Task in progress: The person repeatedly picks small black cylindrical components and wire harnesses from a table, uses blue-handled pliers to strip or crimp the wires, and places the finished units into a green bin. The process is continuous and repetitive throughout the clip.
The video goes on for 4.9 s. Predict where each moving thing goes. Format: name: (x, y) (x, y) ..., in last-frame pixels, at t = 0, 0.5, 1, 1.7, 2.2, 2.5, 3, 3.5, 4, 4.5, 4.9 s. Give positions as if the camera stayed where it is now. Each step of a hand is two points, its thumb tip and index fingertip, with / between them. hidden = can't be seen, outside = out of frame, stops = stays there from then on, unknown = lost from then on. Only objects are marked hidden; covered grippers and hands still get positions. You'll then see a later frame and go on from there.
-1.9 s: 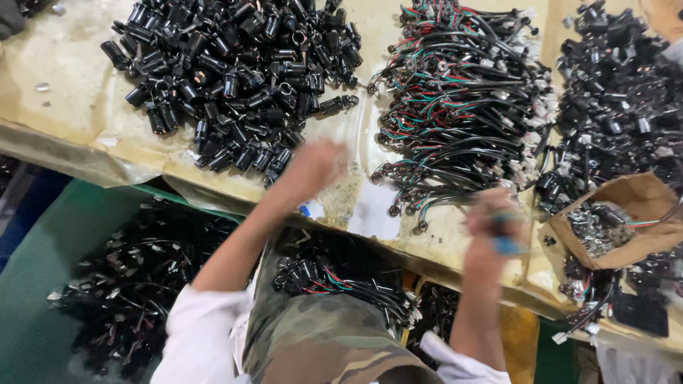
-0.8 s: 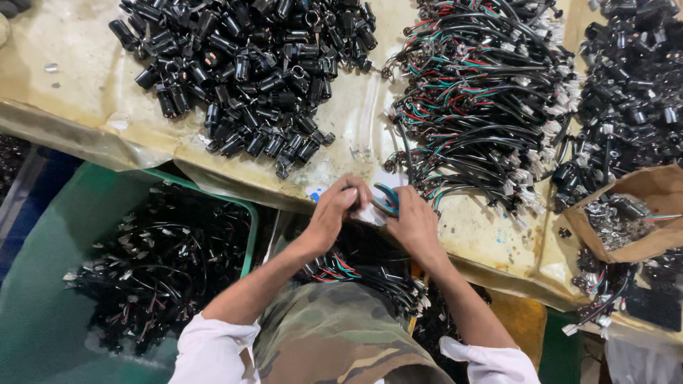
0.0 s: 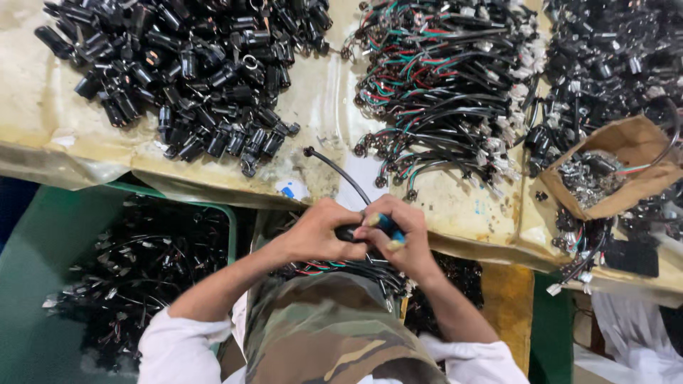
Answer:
blue-handled pliers: (388, 229) (442, 263) (364, 82) (359, 201) (355, 198) (348, 193) (424, 209) (444, 229) (426, 248) (448, 234) (385, 203)
black cylindrical switch body: (347, 233) (368, 283) hidden hidden hidden hidden hidden hidden hidden hidden hidden
black wire harness: (344, 177) (361, 214) (362, 245) hidden hidden hidden hidden hidden hidden hidden hidden
black wire harness: hidden hidden hidden (392, 145) (390, 145) (389, 144) (402, 148) (393, 156) (364, 179) (380, 197) (350, 264)
black cylindrical switch body: hidden hidden hidden hidden hidden (263, 115) (316, 148) (345, 212) (352, 243) (370, 266) hidden
left hand: (364, 256)/(358, 242) (386, 295)/(373, 281) (318, 271)/(327, 253) (349, 184)/(341, 165) (442, 147)/(474, 123) (260, 116)/(266, 111) (297, 123)/(330, 137) (359, 224)/(364, 210) (365, 256)/(366, 240) (372, 291)/(368, 274) (315, 272)/(329, 250)
right hand: (366, 233)/(369, 225) (439, 262)/(414, 274) (362, 97)/(376, 85) (361, 205)/(364, 192) (357, 202)/(360, 182) (359, 204)/(355, 185) (379, 202)/(390, 195) (389, 225)/(401, 215) (387, 240)/(394, 236) (446, 250)/(421, 250) (391, 195)/(383, 183)

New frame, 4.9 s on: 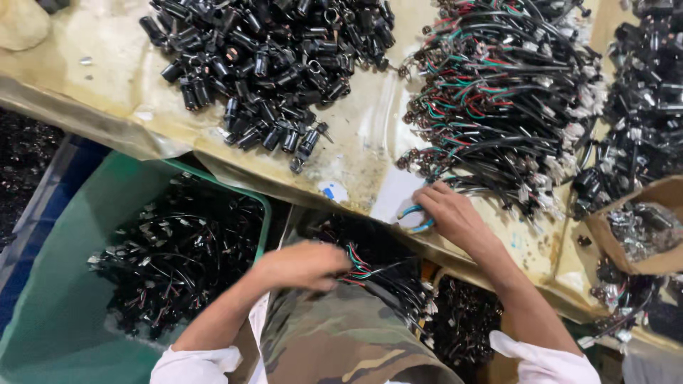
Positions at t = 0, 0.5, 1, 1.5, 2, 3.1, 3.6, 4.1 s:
blue-handled pliers: (416, 219) (412, 195) (397, 200) (472, 187) (414, 218) (408, 244) (493, 289) (488, 266)
black cylindrical switch body: (311, 141) (343, 148) (371, 211) (364, 225) (360, 207) (368, 246) (391, 307) (395, 282)
black wire harness: hidden hidden hidden (481, 163) (401, 155) (406, 189) (416, 235) (411, 215)
left hand: (339, 273)/(355, 254) (344, 166)/(340, 143) (388, 231)/(368, 205) (388, 242)/(386, 227) (375, 220)/(378, 197) (382, 265)/(377, 251) (398, 320)/(394, 305) (404, 294)/(392, 280)
right hand: (423, 212)/(419, 199) (413, 201)/(413, 189) (410, 214)/(404, 191) (456, 177)/(455, 176) (389, 210)/(402, 201) (392, 242)/(407, 239) (521, 315)/(461, 306) (492, 266)/(456, 275)

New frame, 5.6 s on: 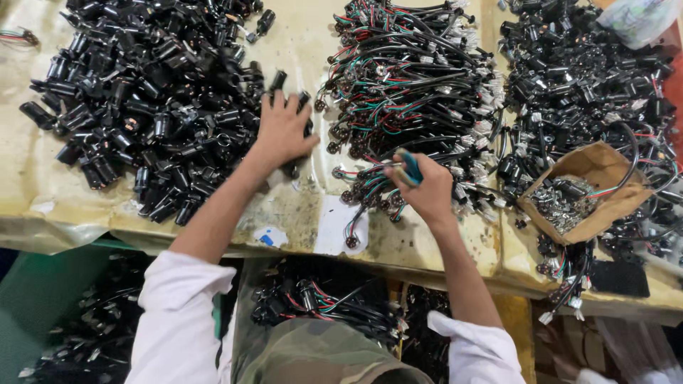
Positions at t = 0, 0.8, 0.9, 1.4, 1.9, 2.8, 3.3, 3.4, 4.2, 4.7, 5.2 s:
blue-handled pliers: (408, 169) (345, 195) (332, 231) (332, 241) (360, 308) (428, 317) (364, 285) (367, 281) (426, 301) (398, 210) (321, 231)
black cylindrical switch body: hidden (299, 128) (299, 138) (318, 219) (330, 306) (351, 329) (330, 289) (331, 291) (358, 337) (284, 344) hidden
black wire harness: hidden (351, 134) (345, 164) (349, 177) (340, 237) (352, 259) (344, 230) (342, 229) (349, 267) (333, 356) hidden
left hand: (315, 138)/(306, 107) (310, 137)/(297, 125) (312, 146)/(302, 131) (329, 231)/(331, 209) (341, 323)/(337, 305) (369, 337)/(355, 326) (351, 307)/(343, 287) (349, 303)/(340, 282) (361, 345)/(349, 331) (302, 353)/(315, 338) (307, 169)/(291, 170)
right hand: (385, 172)/(397, 159) (352, 205)/(346, 195) (336, 233)/(336, 220) (336, 240)/(331, 220) (351, 309)/(345, 302) (411, 334)/(396, 334) (341, 288)/(345, 279) (337, 285)/(341, 279) (453, 320)/(410, 327) (367, 212)/(376, 213) (323, 237)/(328, 223)

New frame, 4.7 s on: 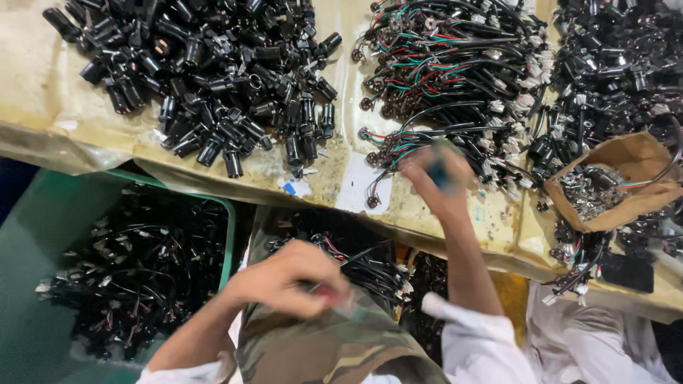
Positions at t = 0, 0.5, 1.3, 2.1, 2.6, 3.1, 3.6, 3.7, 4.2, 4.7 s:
blue-handled pliers: (439, 171) (347, 186) (476, 244) (459, 264) (419, 144) (349, 204) (359, 193) (358, 192) (506, 247) (443, 254)
black cylindrical switch body: hidden hidden (351, 222) (373, 287) (326, 247) hidden hidden hidden hidden hidden
black wire harness: hidden (397, 158) (421, 156) (370, 216) (367, 247) hidden hidden hidden hidden hidden
black cylindrical switch body: hidden hidden hidden hidden hidden (320, 140) (340, 185) (339, 192) (362, 228) (363, 248)
black wire harness: hidden hidden hidden hidden (407, 151) (418, 175) (422, 178) (423, 178) (449, 105) (349, 196)
left hand: (326, 297)/(341, 286) (344, 118)/(327, 117) (365, 236)/(363, 225) (388, 294)/(373, 280) (324, 275)/(342, 257) (324, 150)/(314, 130) (352, 196)/(338, 170) (357, 207)/(336, 181) (380, 250)/(379, 235) (378, 258)/(377, 245)
right hand: (406, 169)/(414, 172) (348, 192)/(355, 178) (403, 230)/(412, 221) (455, 277)/(423, 280) (410, 146)/(414, 131) (350, 199)/(354, 189) (362, 201)/(363, 182) (361, 203)/(365, 185) (440, 224)/(448, 215) (407, 260)/(410, 241)

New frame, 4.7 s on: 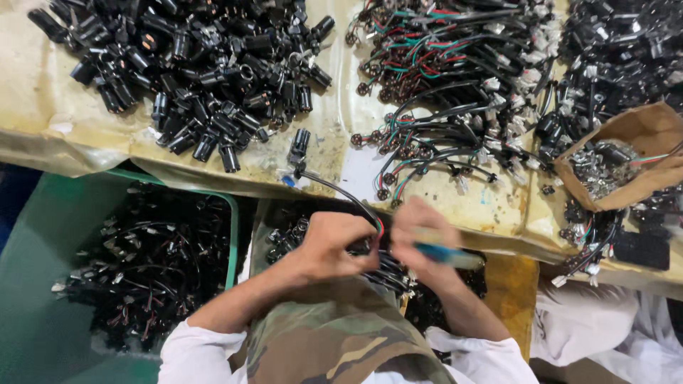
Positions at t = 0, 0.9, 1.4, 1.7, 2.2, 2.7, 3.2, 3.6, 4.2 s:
blue-handled pliers: (440, 251) (415, 135) (380, 195) (377, 186) (378, 194) (481, 244) (392, 232) (455, 278) (369, 197)
black cylindrical switch body: (360, 245) (329, 235) hidden hidden hidden hidden hidden hidden hidden
black wire harness: (344, 193) (367, 237) hidden hidden hidden hidden hidden hidden hidden
black cylindrical switch body: (299, 145) (299, 145) (288, 136) (319, 161) (340, 205) (366, 217) (361, 240) (376, 277) (330, 250)
black wire harness: hidden hidden (422, 158) (430, 157) (429, 169) (466, 172) (412, 176) (382, 205) (368, 258)
left hand: (375, 255)/(374, 242) (331, 265)/(342, 245) (314, 147)/(300, 124) (337, 172)/(329, 147) (345, 211)/(355, 204) (369, 234)/(379, 210) (367, 255)/(361, 240) (395, 294)/(375, 277) (331, 271)/(343, 247)
right hand: (403, 257)/(406, 237) (407, 149)/(413, 141) (375, 193)/(379, 183) (375, 195)/(380, 178) (379, 202)/(383, 188) (407, 231)/(426, 220) (376, 237)/(387, 226) (456, 290)/(424, 286) (372, 195)/(364, 174)

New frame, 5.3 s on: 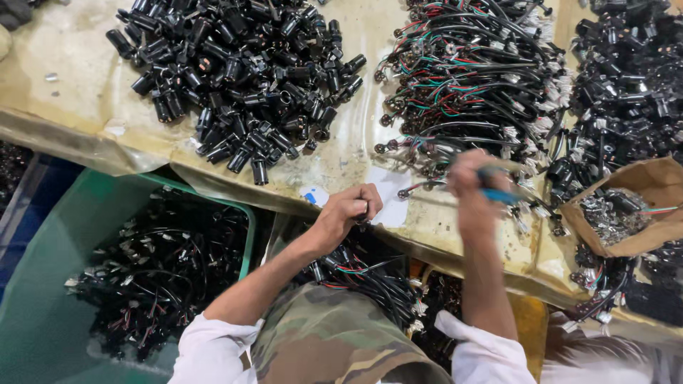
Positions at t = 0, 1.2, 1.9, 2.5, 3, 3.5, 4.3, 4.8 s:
blue-handled pliers: (497, 186) (474, 286) (403, 197) (389, 211) (463, 237) (428, 240) (465, 263) (406, 241)
black cylindrical switch body: (361, 211) (387, 307) (345, 258) hidden hidden hidden hidden hidden
black wire harness: (443, 160) (396, 227) (379, 264) hidden hidden hidden hidden hidden
black cylindrical switch body: hidden hidden hidden (355, 177) (363, 202) (365, 213) (378, 238) (368, 247)
black wire harness: hidden hidden hidden (454, 207) (458, 198) (425, 187) (425, 187) (410, 188)
left hand: (358, 200)/(367, 213) (404, 318)/(388, 301) (347, 261)/(355, 242) (379, 185)/(359, 167) (383, 218)/(381, 203) (387, 229)/(377, 216) (389, 250)/(396, 234) (381, 263)/(378, 249)
right hand: (447, 179)/(451, 179) (479, 299)/(442, 301) (406, 194)/(405, 184) (397, 223)/(397, 200) (419, 219)/(434, 211) (401, 238)/(414, 231) (410, 249)/(424, 244) (385, 240)/(399, 235)

